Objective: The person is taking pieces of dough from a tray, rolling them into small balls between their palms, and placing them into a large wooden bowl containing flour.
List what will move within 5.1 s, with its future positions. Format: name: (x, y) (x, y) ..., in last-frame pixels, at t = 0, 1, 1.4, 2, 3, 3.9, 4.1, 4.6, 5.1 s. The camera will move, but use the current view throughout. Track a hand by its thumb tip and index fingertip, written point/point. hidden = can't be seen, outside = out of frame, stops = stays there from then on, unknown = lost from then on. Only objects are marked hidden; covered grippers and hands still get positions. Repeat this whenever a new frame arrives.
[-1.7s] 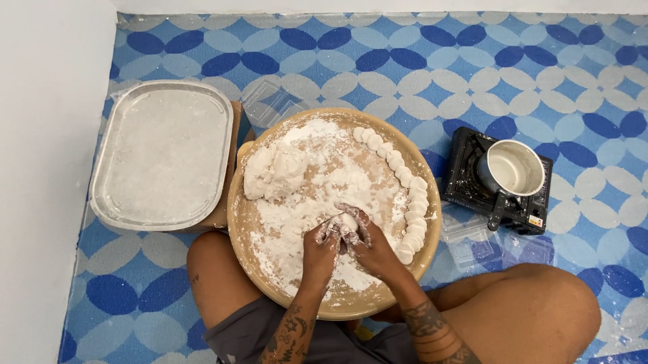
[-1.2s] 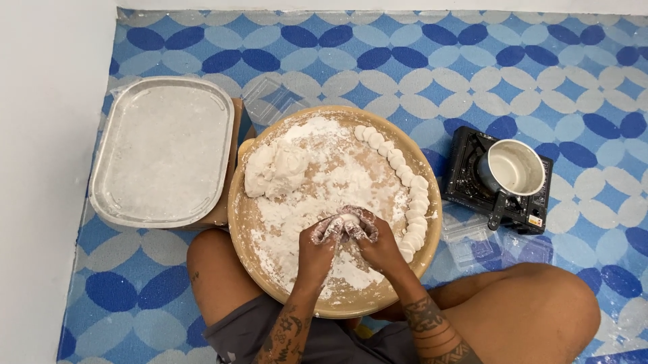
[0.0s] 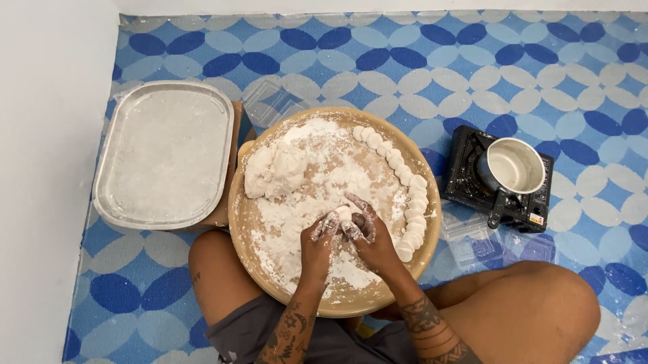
small white dough piece: (344, 213) (344, 218) (343, 211) (345, 215) (345, 217) (420, 248) (416, 244) (438, 229) (429, 218)
left hand: (334, 227)/(322, 218) (332, 231)/(332, 221) (334, 230)/(330, 216) (337, 233)/(335, 223) (339, 233)/(339, 219) (389, 261)/(390, 256) (384, 262)/(385, 253) (386, 255)/(392, 233) (302, 241)/(316, 201)
right hand: (346, 223)/(348, 197) (351, 223)/(342, 214) (353, 227)/(354, 205) (358, 221)/(350, 209) (354, 225)/(353, 216) (411, 258)/(413, 254) (408, 255)/(408, 254) (419, 241)/(417, 234) (385, 243)/(385, 232)

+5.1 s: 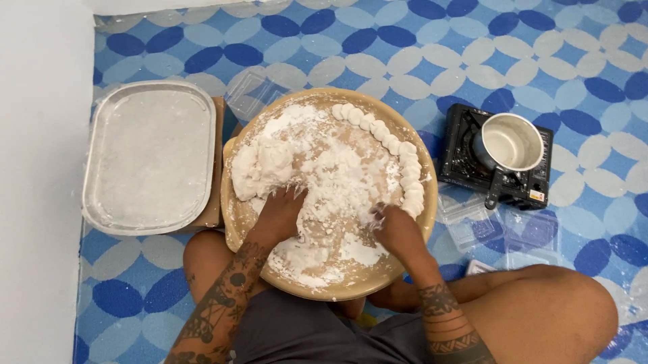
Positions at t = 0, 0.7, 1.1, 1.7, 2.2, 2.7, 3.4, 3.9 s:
large round tan tray: (329, 194) (329, 192) (333, 191) (336, 193) (337, 193) (335, 193) (338, 194) (344, 197)
large lump of white dough: (262, 168) (262, 168) (262, 168) (264, 184) (266, 185) (265, 182) (266, 182) (272, 197)
left hand: (293, 233)/(304, 191) (295, 233)/(299, 193) (324, 245)/(304, 204) (266, 214)/(236, 189) (268, 215)/(247, 194) (264, 208)/(233, 178) (269, 202)/(249, 184) (280, 220)/(248, 201)
right hand: (376, 230)/(376, 218) (355, 243)/(350, 219) (369, 230)/(362, 210) (361, 229)/(363, 210) (360, 229)/(363, 211) (359, 230)/(362, 214) (359, 228)/(363, 208) (327, 228)/(325, 215)

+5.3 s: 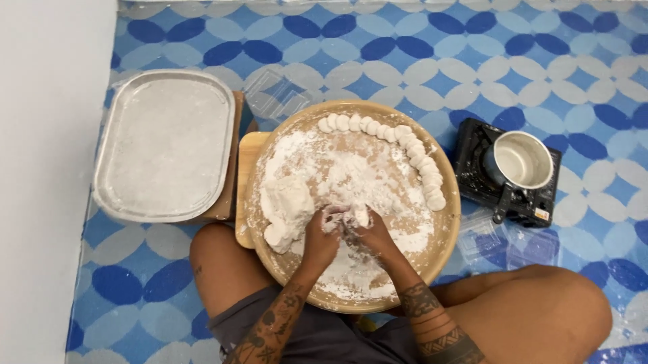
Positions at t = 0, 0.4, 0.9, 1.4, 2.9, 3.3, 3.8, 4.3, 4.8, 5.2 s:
small white dough piece: (358, 216) (355, 211) (390, 204) hidden (349, 213) (351, 222) (366, 201) (357, 211) (350, 214) (346, 214)
left hand: (343, 227)/(345, 210) (326, 218)/(328, 212) (358, 221)/(358, 190) (361, 168)/(365, 139) (342, 234)/(340, 208) (344, 240)/(343, 215) (359, 230)/(359, 203) (342, 239)/(341, 210) (339, 230)/(339, 211) (350, 234)/(340, 206)
right hand: (345, 234)/(360, 208) (346, 227)/(355, 207) (386, 221)/(400, 202) (389, 219)/(396, 201) (354, 218)/(355, 210) (374, 204)/(370, 201) (374, 209)/(370, 201) (362, 210)/(368, 203) (354, 221)/(359, 210) (372, 209)/(368, 206)

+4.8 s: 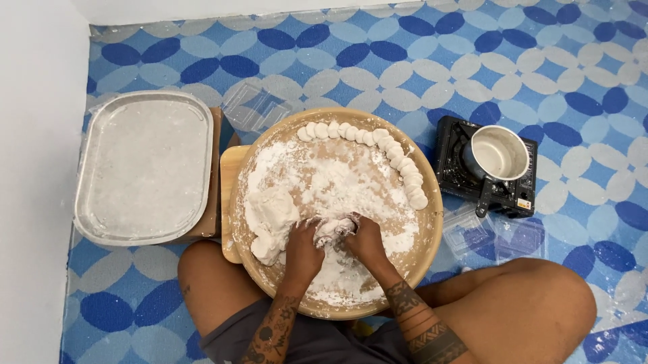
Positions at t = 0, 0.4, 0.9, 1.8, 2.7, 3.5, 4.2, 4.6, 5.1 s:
small white dough piece: (333, 229) (329, 229) (341, 223) (319, 229) (341, 226) (341, 230) (337, 224) (336, 227) (329, 226)
left hand: (323, 246)/(321, 226) (335, 250)/(322, 222) (338, 232)/(337, 224) (325, 237)/(322, 224) (347, 236)/(334, 229) (349, 237)/(342, 227) (337, 235)/(327, 226) (336, 235)/(336, 232) (334, 237)/(328, 221)
right hand: (338, 235)/(342, 223) (354, 223)/(351, 219) (350, 226)/(349, 224) (345, 225)/(343, 221) (343, 226)/(341, 218) (355, 219)/(348, 215) (350, 229)/(347, 222) (348, 222)/(343, 224) (339, 235)/(339, 215)

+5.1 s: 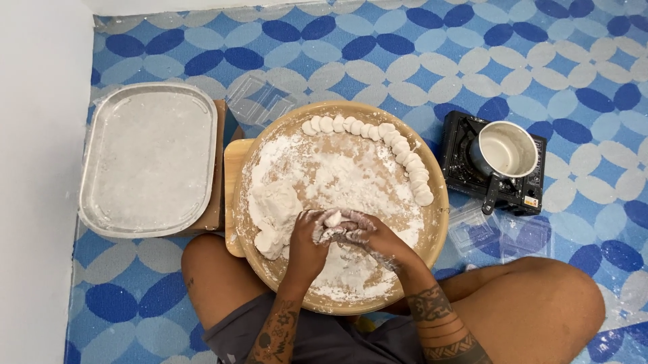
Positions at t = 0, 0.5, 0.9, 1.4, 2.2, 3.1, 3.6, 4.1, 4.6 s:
small white dough piece: (333, 219) (331, 217) (336, 221) (338, 221) (339, 221) (339, 216) (344, 212) (334, 223) (353, 213)
left hand: (338, 231)/(332, 215) (334, 230)/(325, 210) (334, 232)/(328, 219) (342, 232)/(328, 216) (339, 236)/(334, 224) (328, 238)/(339, 232) (326, 224)/(334, 214) (326, 233)/(326, 225) (328, 234)/(327, 226)
right hand: (342, 229)/(343, 209) (352, 220)/(353, 203) (341, 224)/(338, 206) (345, 221)/(344, 207) (351, 230)/(346, 222) (345, 219)/(338, 211) (353, 211)/(345, 203) (342, 232)/(336, 218) (350, 213)/(351, 208)

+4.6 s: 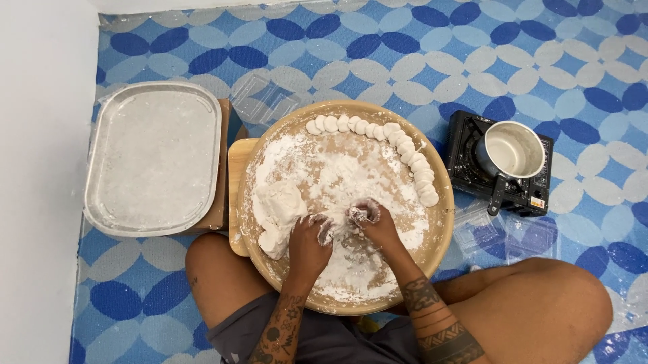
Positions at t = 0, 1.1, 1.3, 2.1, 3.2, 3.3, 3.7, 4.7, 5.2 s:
small white dough piece: (356, 213) (355, 219) (354, 218) (348, 214) (341, 216) (342, 221) (338, 213) (346, 220) (336, 219)
left hand: (331, 235)/(330, 226) (344, 233)/(343, 227) (336, 238)/(330, 218) (344, 239)/(340, 221) (337, 227)/(344, 219) (336, 239)/(341, 220) (336, 224)/(336, 211) (345, 233)/(340, 216) (325, 223)/(324, 216)
right hand: (354, 213)/(354, 208) (356, 220)/(353, 213) (356, 216)/(352, 215) (357, 215)/(350, 207) (350, 220)/(338, 209) (348, 225)/(336, 219) (347, 220)/(338, 206) (348, 219)/(339, 222) (357, 218)/(347, 209)

